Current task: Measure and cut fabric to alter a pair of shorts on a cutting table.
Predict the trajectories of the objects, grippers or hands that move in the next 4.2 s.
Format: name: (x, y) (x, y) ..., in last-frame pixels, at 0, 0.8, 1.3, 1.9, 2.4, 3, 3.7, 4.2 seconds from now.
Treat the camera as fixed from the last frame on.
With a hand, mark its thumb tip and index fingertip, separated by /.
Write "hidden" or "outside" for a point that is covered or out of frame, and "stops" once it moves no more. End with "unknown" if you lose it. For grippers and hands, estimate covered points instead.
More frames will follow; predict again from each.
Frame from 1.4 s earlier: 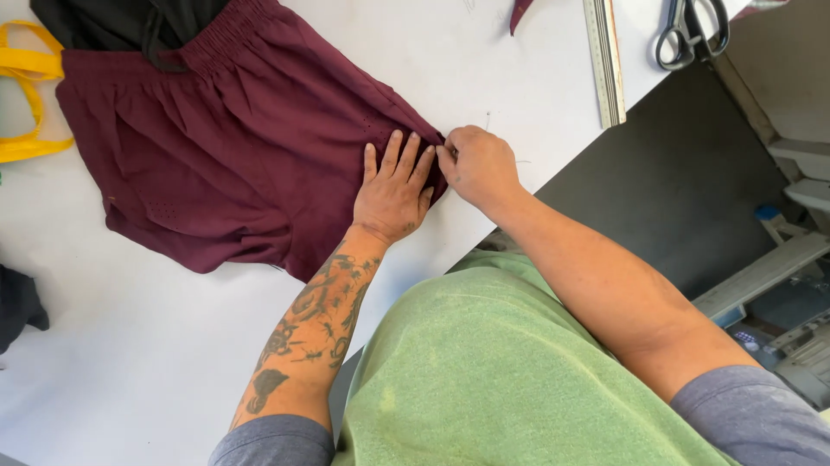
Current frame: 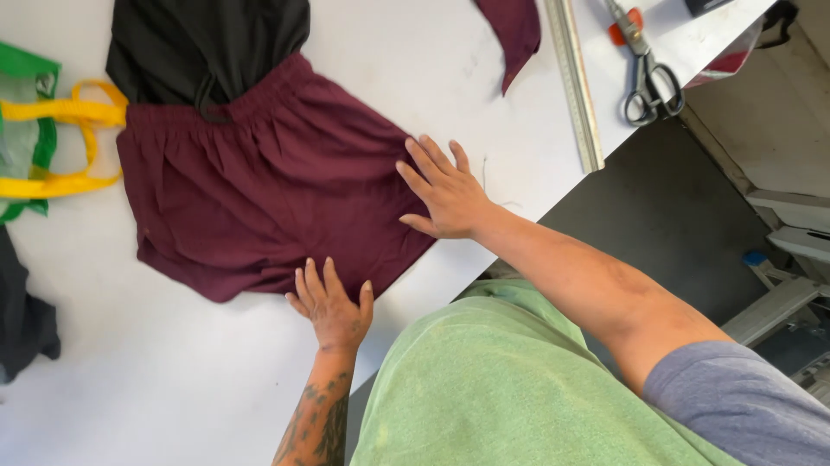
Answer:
curved maroon fabric strip: (508, 18) (508, 18) outside (530, 6) (399, 256) (393, 252) (400, 246) (399, 243)
left hand: (367, 282)/(327, 257) (414, 33)/(410, 3) outside (419, 116)/(419, 116) (339, 332)/(330, 334) (320, 321)/(329, 338) (330, 328)/(337, 342) (333, 328)/(341, 337)
right hand: (403, 216)/(403, 159) (542, 38)/(530, 45) (545, 11)/(538, 14) unknown

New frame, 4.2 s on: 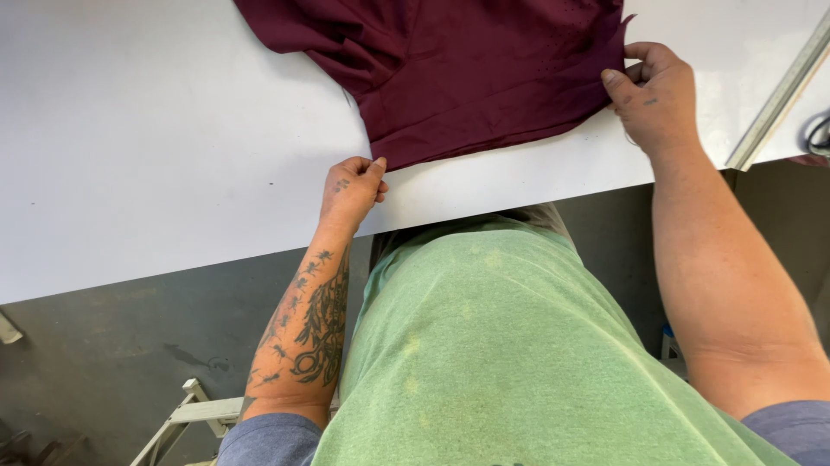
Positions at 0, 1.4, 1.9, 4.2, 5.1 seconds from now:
curved maroon fabric strip: (503, 119) (539, 116) (540, 116) (520, 124) (520, 124)
black-handled tailor scissors: (820, 132) (820, 132) (820, 132) hidden (811, 178)
left hand: (383, 163)/(382, 179) (468, 151)/(460, 149) (467, 152)/(459, 151) (384, 164)/(390, 155) (331, 144)/(343, 135)
right hand: (608, 77)/(615, 59) (617, 96)/(606, 95) (610, 106)/(613, 99) (785, 141)/(795, 114) (812, 150)/(804, 169)

